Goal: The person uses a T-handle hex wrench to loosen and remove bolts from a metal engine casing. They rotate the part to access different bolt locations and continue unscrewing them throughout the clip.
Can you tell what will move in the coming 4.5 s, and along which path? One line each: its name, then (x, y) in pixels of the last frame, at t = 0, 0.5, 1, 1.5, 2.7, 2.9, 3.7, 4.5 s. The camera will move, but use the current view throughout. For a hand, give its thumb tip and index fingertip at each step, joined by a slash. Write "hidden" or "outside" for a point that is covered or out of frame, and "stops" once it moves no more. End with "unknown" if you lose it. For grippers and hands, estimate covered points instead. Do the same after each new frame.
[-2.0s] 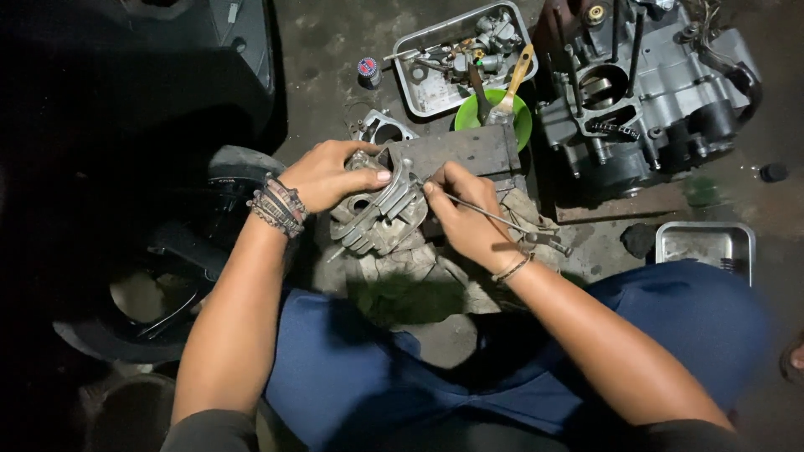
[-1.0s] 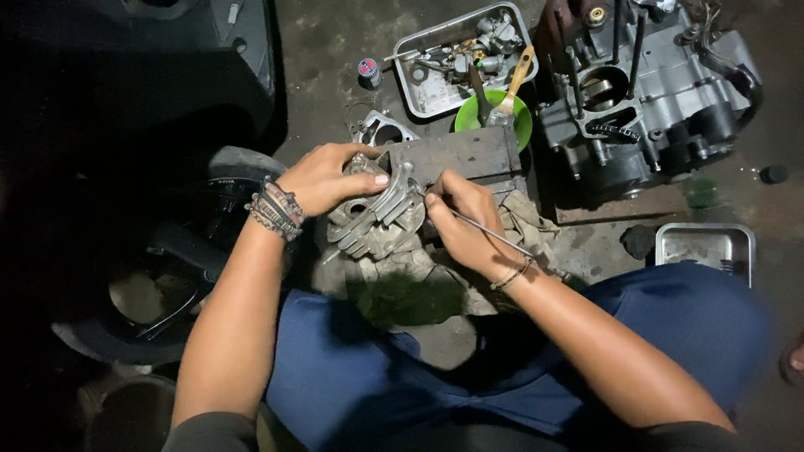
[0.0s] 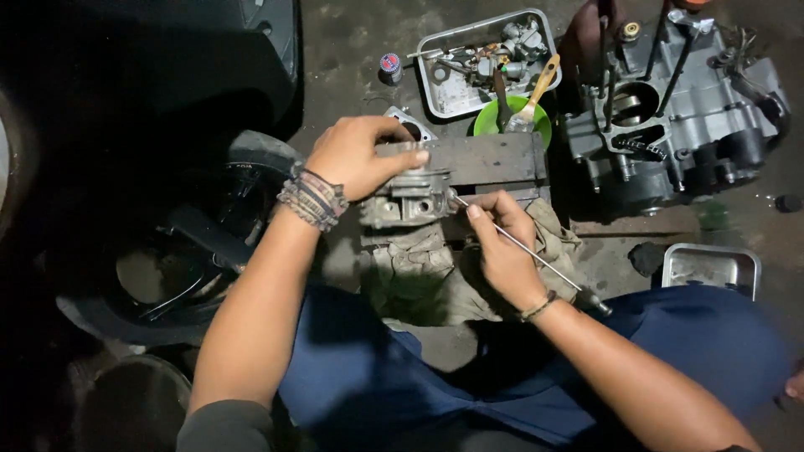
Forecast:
finned silver engine cylinder head: (404, 191) (417, 190) (418, 186) (418, 188) (419, 187) (420, 186) (417, 188) (427, 191)
metal T-handle wrench: (530, 254) (540, 269) (534, 259) (545, 226) (534, 232) (532, 233) (540, 224) (548, 214)
left hand: (421, 159)/(405, 145) (445, 145)/(419, 145) (420, 128)/(411, 137) (418, 129)/(407, 137) (420, 125)/(402, 142) (419, 122)/(403, 142) (420, 127)/(405, 143) (434, 138)/(402, 157)
right hand: (474, 209)/(468, 215) (475, 226)/(469, 234) (470, 210)/(476, 215) (471, 192)/(474, 200) (464, 198)/(472, 202) (465, 196)/(473, 204) (463, 194)/(470, 206) (472, 205)/(480, 218)

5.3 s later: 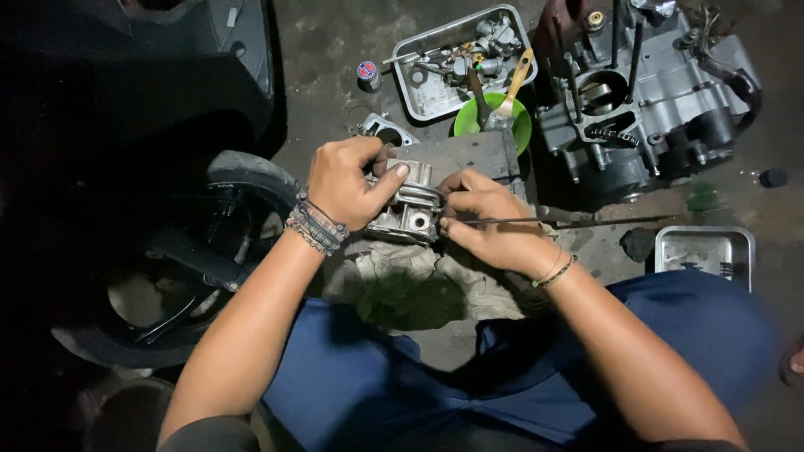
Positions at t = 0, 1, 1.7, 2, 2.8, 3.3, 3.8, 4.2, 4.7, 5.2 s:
metal T-handle wrench: (518, 221) (519, 219) (525, 208) (526, 209) (520, 209) (520, 222) (507, 231) (504, 237) (499, 248) (497, 253)
left hand: (405, 167)/(371, 179) (408, 170)/(374, 185) (403, 169)/(370, 183) (404, 171)/(371, 183) (407, 167)/(372, 186) (406, 161)/(373, 180) (390, 136)/(364, 173) (391, 137)/(363, 168) (388, 135)/(362, 164) (386, 130)/(359, 165)
right hand: (449, 219)/(456, 232) (443, 228)/(455, 233) (442, 224)/(452, 231) (444, 222)/(452, 234) (441, 228)/(453, 238) (448, 217)/(455, 227) (437, 212)/(449, 219) (435, 209)/(446, 212) (430, 210)/(448, 213) (432, 209)/(441, 205)

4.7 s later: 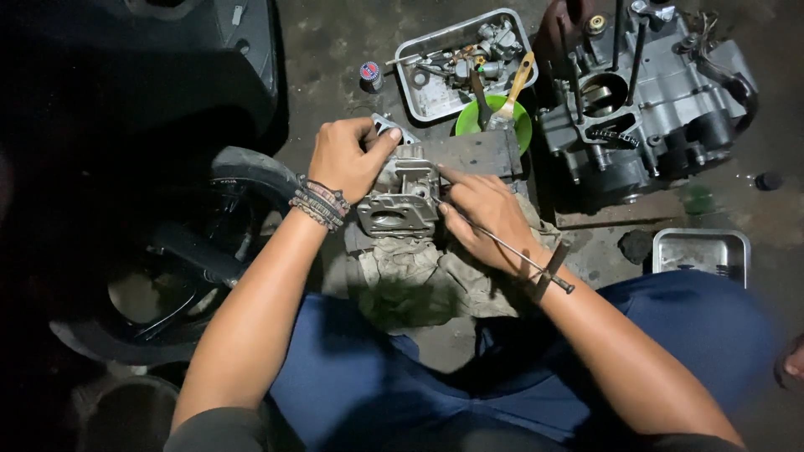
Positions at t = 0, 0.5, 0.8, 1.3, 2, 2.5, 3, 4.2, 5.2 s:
finned silver engine cylinder head: (400, 195) (400, 195) (401, 194) (401, 195) (393, 196) (394, 197) (398, 195) (390, 213) (390, 214)
metal T-handle wrench: (504, 245) (501, 250) (507, 243) (521, 219) (519, 218) (513, 219) (519, 229) (509, 237) (507, 217)
left hand: (395, 131)/(368, 160) (393, 126)/(365, 161) (395, 128)/(365, 161) (395, 129)/(369, 161) (382, 126)/(358, 162) (388, 130)/(368, 161) (410, 216)/(393, 149) (413, 205)/(393, 168) (412, 206)/(392, 169)
right hand: (435, 207)/(453, 209) (437, 206)/(446, 202) (442, 201)/(449, 206) (443, 200)/(453, 215) (440, 202)/(449, 218) (436, 202)/(445, 214) (445, 200)/(450, 213) (440, 208)/(445, 221) (435, 208)/(445, 224)

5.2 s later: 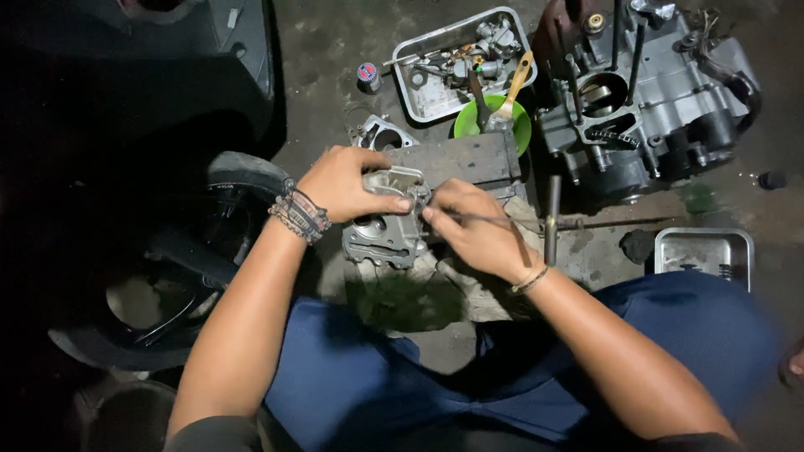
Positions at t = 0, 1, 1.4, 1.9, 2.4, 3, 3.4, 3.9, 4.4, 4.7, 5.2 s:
finned silver engine cylinder head: (386, 218) (381, 233) (386, 231) (386, 233) (389, 245) (392, 247) (396, 255) (398, 250) (406, 249) (409, 248) (412, 229)
metal T-handle wrench: (502, 221) (512, 238) (522, 228) (523, 231) (551, 208) (531, 223) (533, 228) (533, 238) (529, 247) (523, 253) (547, 246)
left hand: (407, 211)/(387, 173) (405, 204)/(390, 198) (409, 200)/(392, 196) (411, 202)/(394, 198) (409, 242)/(395, 207) (418, 240)/(400, 206) (430, 255)/(407, 215) (423, 267)/(405, 213) (436, 282)/(409, 219) (436, 284)/(411, 221) (444, 261)/(408, 200)
right hand: (430, 213)/(441, 228) (433, 224)/(441, 239) (440, 218)/(453, 237) (436, 226)/(449, 241) (467, 204)/(468, 220) (456, 214)/(461, 230) (454, 218)/(467, 235) (445, 232)/(464, 243) (448, 247)/(469, 252) (449, 253)/(470, 258) (453, 231)/(470, 239)

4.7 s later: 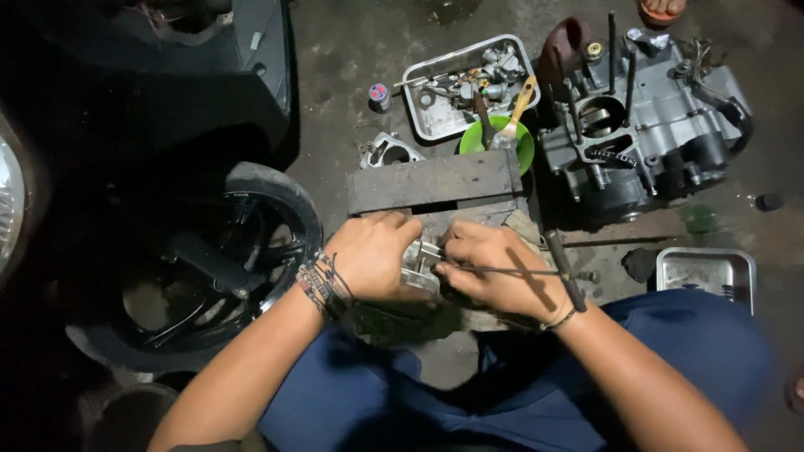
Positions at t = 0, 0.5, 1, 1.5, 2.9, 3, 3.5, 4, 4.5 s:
finned silver engine cylinder head: (408, 264) (412, 246) (412, 234) (399, 234) (442, 246) (441, 246) (434, 244) stops
metal T-handle wrench: (518, 271) (541, 264) (531, 244) (520, 266) (587, 220) (587, 224) (572, 247) (576, 247) (558, 247)
left hand: (433, 300)/(411, 238) (442, 277)/(408, 218) (442, 262)/(407, 208) (396, 270)/(381, 178) (437, 260)/(433, 209) (437, 260)/(435, 211) (429, 246)/(437, 200) (429, 259)/(441, 212) (425, 259)/(441, 212)
right hand: (447, 270)/(467, 275) (450, 249)/(467, 256) (444, 232)/(460, 239) (439, 240)/(457, 247) (489, 218)/(506, 237) (491, 219)/(508, 238) (480, 221)/(499, 240) (477, 233)/(504, 248) (464, 243)/(496, 250)

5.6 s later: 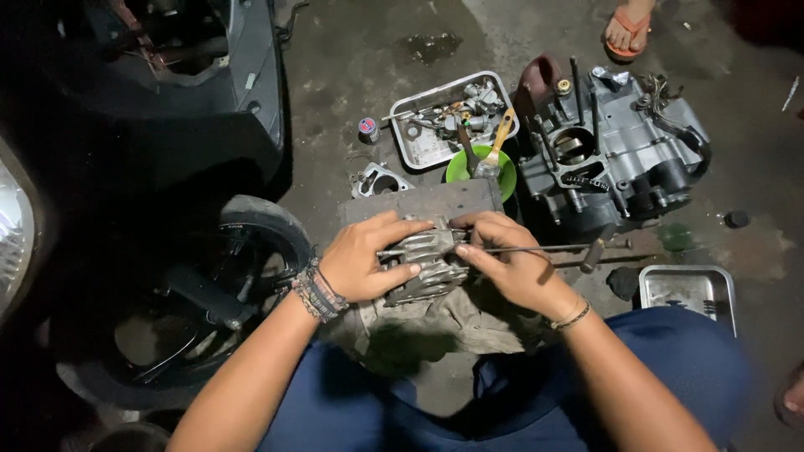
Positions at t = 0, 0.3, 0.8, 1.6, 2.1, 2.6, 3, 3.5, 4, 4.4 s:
metal T-handle wrench: (545, 249) (546, 247) (542, 267) (545, 252) (542, 248) (536, 249) (557, 243) stops
left hand: (418, 270)/(429, 227) (414, 268)/(430, 226) (416, 271)/(432, 229) (419, 271)/(432, 229) (416, 270)/(431, 225) (416, 269)/(430, 227) (418, 267)/(431, 225) (419, 260)/(426, 219) (428, 260)/(428, 217) (431, 258)/(429, 217)
right hand: (459, 245)/(488, 262) (462, 250)/(490, 258) (457, 251)/(474, 259) (457, 252)/(478, 256) (457, 253)/(477, 256) (454, 253)/(472, 255) (468, 242)/(485, 251) (472, 232)/(486, 247) (467, 225)/(482, 240) (473, 219)/(487, 241)

